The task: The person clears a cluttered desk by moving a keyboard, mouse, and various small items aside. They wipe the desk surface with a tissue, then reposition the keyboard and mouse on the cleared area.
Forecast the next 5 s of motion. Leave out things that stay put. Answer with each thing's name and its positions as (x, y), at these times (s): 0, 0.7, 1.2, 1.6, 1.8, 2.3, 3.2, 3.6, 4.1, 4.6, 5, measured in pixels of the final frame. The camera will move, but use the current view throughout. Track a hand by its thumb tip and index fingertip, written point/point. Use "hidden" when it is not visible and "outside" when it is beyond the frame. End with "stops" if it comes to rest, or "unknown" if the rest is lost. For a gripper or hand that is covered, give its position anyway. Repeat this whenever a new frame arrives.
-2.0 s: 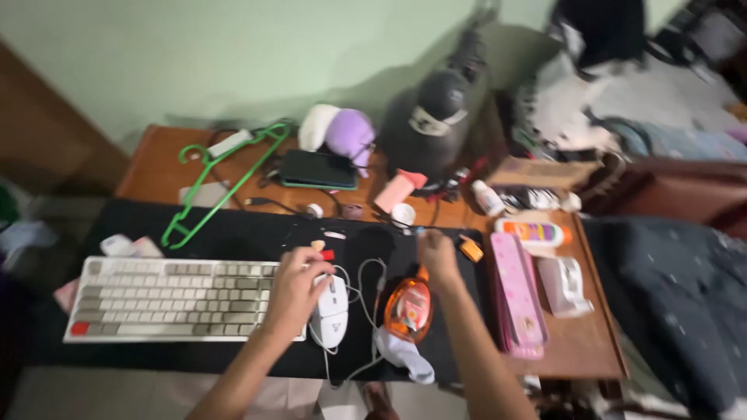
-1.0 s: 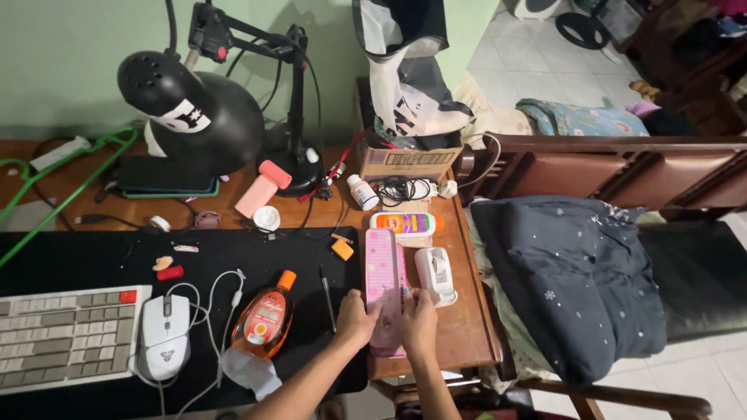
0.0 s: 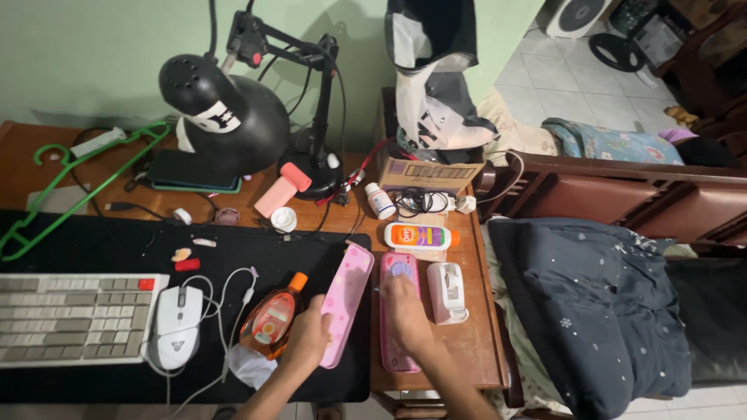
left hand: (331, 315)/(326, 304) (381, 332)/(386, 317) (385, 333)/(389, 316) (407, 337)/(387, 311) (407, 336)/(386, 310) (395, 337)/(383, 318) (401, 314)/(386, 312) (406, 306)/(391, 304) (429, 331)/(433, 309) (374, 306)/(373, 304) (384, 316)/(382, 309)
right hand: (384, 295)/(384, 284) (385, 289)/(378, 277) (387, 286)/(379, 276) (395, 243)/(396, 236) (386, 238)/(390, 234) (379, 246)/(383, 240) (415, 327)/(427, 319) (417, 323)/(429, 314) (423, 284)/(419, 276) (410, 299)/(408, 289) (441, 334)/(450, 321)

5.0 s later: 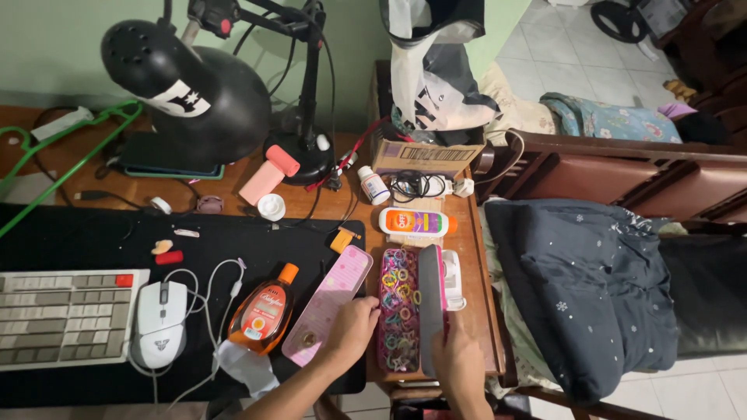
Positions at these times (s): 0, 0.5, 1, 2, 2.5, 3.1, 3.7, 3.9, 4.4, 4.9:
light pink tin tray: (329, 303) (329, 303) (329, 303) (329, 303) (329, 305) (349, 291) (354, 300) (349, 298) (344, 305) (344, 305)
pink cartoon pencil case: (403, 310) (413, 327) (415, 326) (397, 300) (393, 293) stops
left hand: (379, 310)/(378, 303) (384, 278)/(384, 268) (418, 238)/(421, 236) (376, 280)/(376, 273) (300, 338)/(294, 319) (350, 347)/(313, 298) (362, 367)/(323, 307) (351, 356)/(319, 308) (246, 262)/(238, 259) (366, 300)/(363, 297)
right hand: (440, 328)/(448, 313) (455, 347)/(459, 332) (457, 345)/(462, 330) (415, 318)/(428, 298) (367, 326)/(380, 291) (367, 325)/(378, 289) (369, 333)/(385, 283) (370, 332)/(384, 284) (377, 324)/(390, 286) (371, 327)/(388, 284)

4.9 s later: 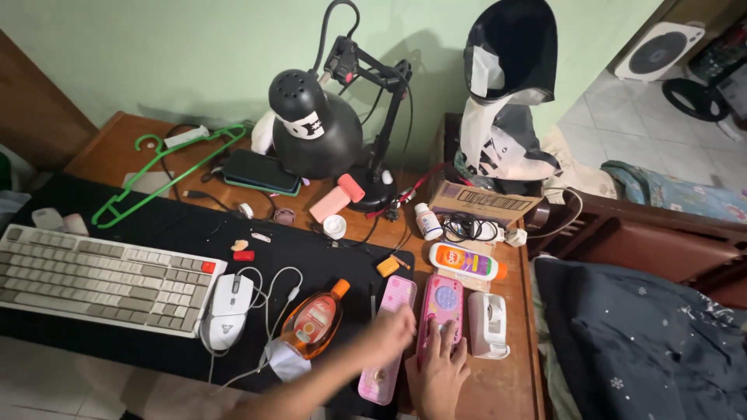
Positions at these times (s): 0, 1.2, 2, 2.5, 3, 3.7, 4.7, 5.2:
pink cartoon pencil case: (441, 327) (441, 341) (443, 333) hidden hidden (432, 330) (435, 324) (426, 325)
left hand: (412, 328)/(408, 324) (419, 332)/(413, 328) (255, 217)/(256, 216) (270, 188)/(261, 184) (307, 211)/(303, 213) (418, 314)/(418, 306) (413, 332)/(413, 309) (365, 333)/(366, 310)
right hand: (412, 357)/(435, 317) (467, 368)/(478, 336) (466, 349)/(478, 334) unknown

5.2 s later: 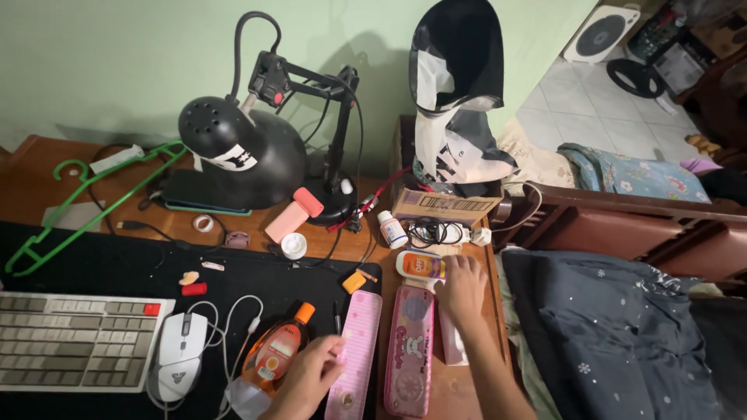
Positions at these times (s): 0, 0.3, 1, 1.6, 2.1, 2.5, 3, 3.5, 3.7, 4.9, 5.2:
white and orange lotion bottle: (428, 267) (424, 268) (380, 237) (369, 256) (362, 256) stops
small round white jar: (294, 245) (294, 245) (294, 245) (294, 245) (292, 244) (355, 234) (392, 261) stops
clear orange bottle: (277, 351) (277, 351) (277, 351) (277, 351) (277, 351) (277, 351) (277, 351) (285, 351) (337, 302) (467, 271) (467, 271)
white wiping tissue: (247, 399) (247, 399) (247, 399) (247, 399) (247, 399) (247, 399) (247, 399) (258, 407) (259, 406) (267, 360) (282, 383)
left hand: (343, 368)/(341, 344) (331, 387)/(332, 363) (328, 394)/(328, 373) (370, 387)/(353, 368) (285, 410)/(282, 385) (261, 419)/(255, 399) (263, 397)/(253, 374) outside/(243, 402) outside/(252, 406) (259, 363)/(254, 356) (223, 394)/(211, 380)
right hand: (438, 285)/(445, 258) (432, 287)/(430, 251) (382, 260)/(389, 240) (369, 270)/(383, 243) (289, 255)/(289, 232) (346, 242)/(359, 218) (349, 305)/(346, 272) (308, 375)/(290, 322) (355, 330)/(359, 281) (266, 377)/(264, 349) (278, 396)/(275, 385)

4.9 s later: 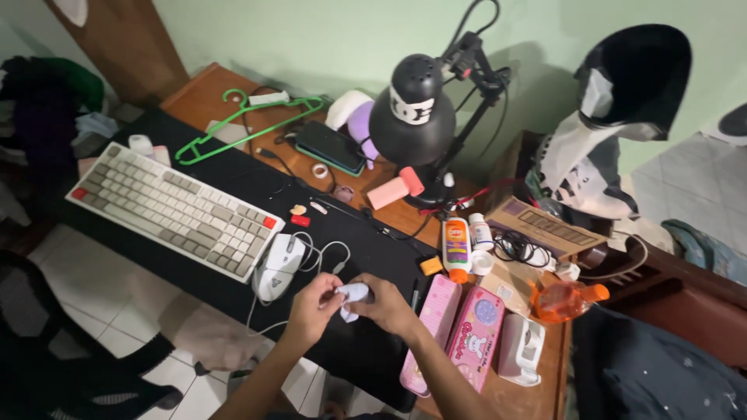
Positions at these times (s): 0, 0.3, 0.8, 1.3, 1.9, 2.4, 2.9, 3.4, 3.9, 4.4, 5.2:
white wiping tissue: (351, 297) (351, 322) (354, 316) (339, 333) (380, 295) (285, 382) (295, 363) (358, 262) hidden hidden hidden
white wired mouse: (279, 267) (279, 267) (276, 263) (286, 256) (293, 255) (291, 254) (293, 253) (299, 270) (320, 270) (404, 291) (443, 295)
left hand: (343, 298)/(340, 289) (308, 310)/(302, 294) (289, 310)/(286, 292) (290, 283)/(266, 241) (300, 286)/(273, 245) (297, 272)/(276, 253) (301, 280)/(276, 246) (306, 298)/(277, 263) (318, 305)/(301, 260) (382, 328)/(378, 269) (384, 329)/(390, 309)
right hand: (347, 311)/(350, 287) (346, 332)/(346, 322) (349, 319)/(349, 315) (327, 335)/(334, 332) (382, 305)/(386, 289) (305, 376)/(298, 362) (310, 361)/(307, 346) (359, 263)/(363, 258) (304, 280)/(321, 274) (391, 295)/(399, 282) (424, 300)/(453, 307)

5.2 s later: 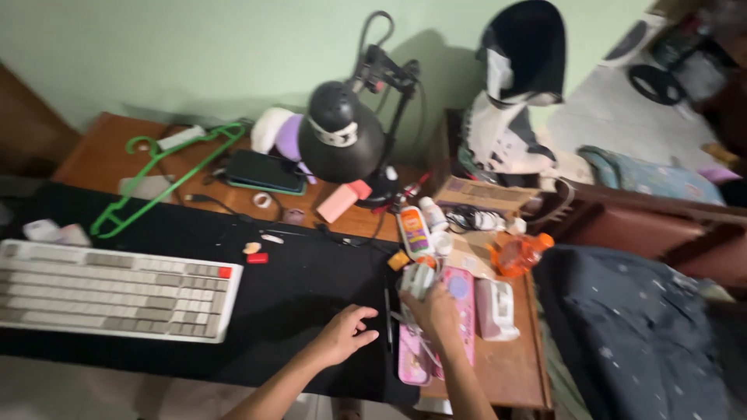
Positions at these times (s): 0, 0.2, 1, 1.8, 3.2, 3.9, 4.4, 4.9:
white wiping tissue: hidden hidden (467, 286) (419, 282) (408, 278) (368, 297) (387, 269) (387, 269)
small red block: (257, 258) (257, 258) (278, 252) (401, 276) hidden hidden hidden hidden
black pen: (389, 318) (389, 318) (389, 318) (340, 321) (393, 306) (390, 285) hidden hidden
small pale pink strip: (272, 238) (272, 238) (272, 238) (272, 238) (272, 238) (276, 235) (209, 229) (131, 233)
small white tape roll: (263, 201) (263, 201) (263, 201) (263, 201) (263, 201) (263, 201) (263, 201) (209, 190)
left hand: (375, 333)/(374, 311) (337, 302)/(336, 288) (279, 260)/(274, 250) (360, 299)/(352, 282) (259, 236)/(257, 227) (271, 236)/(269, 230) (213, 237)/(205, 234) (147, 234)/(153, 230)
right hand: (403, 293)/(431, 290) (413, 291)/(456, 286) (432, 278)/(463, 277) (401, 275)/(405, 273) (390, 279)/(392, 269) (360, 296)/(356, 285) (281, 214)/(281, 202) (204, 196)/(207, 193)

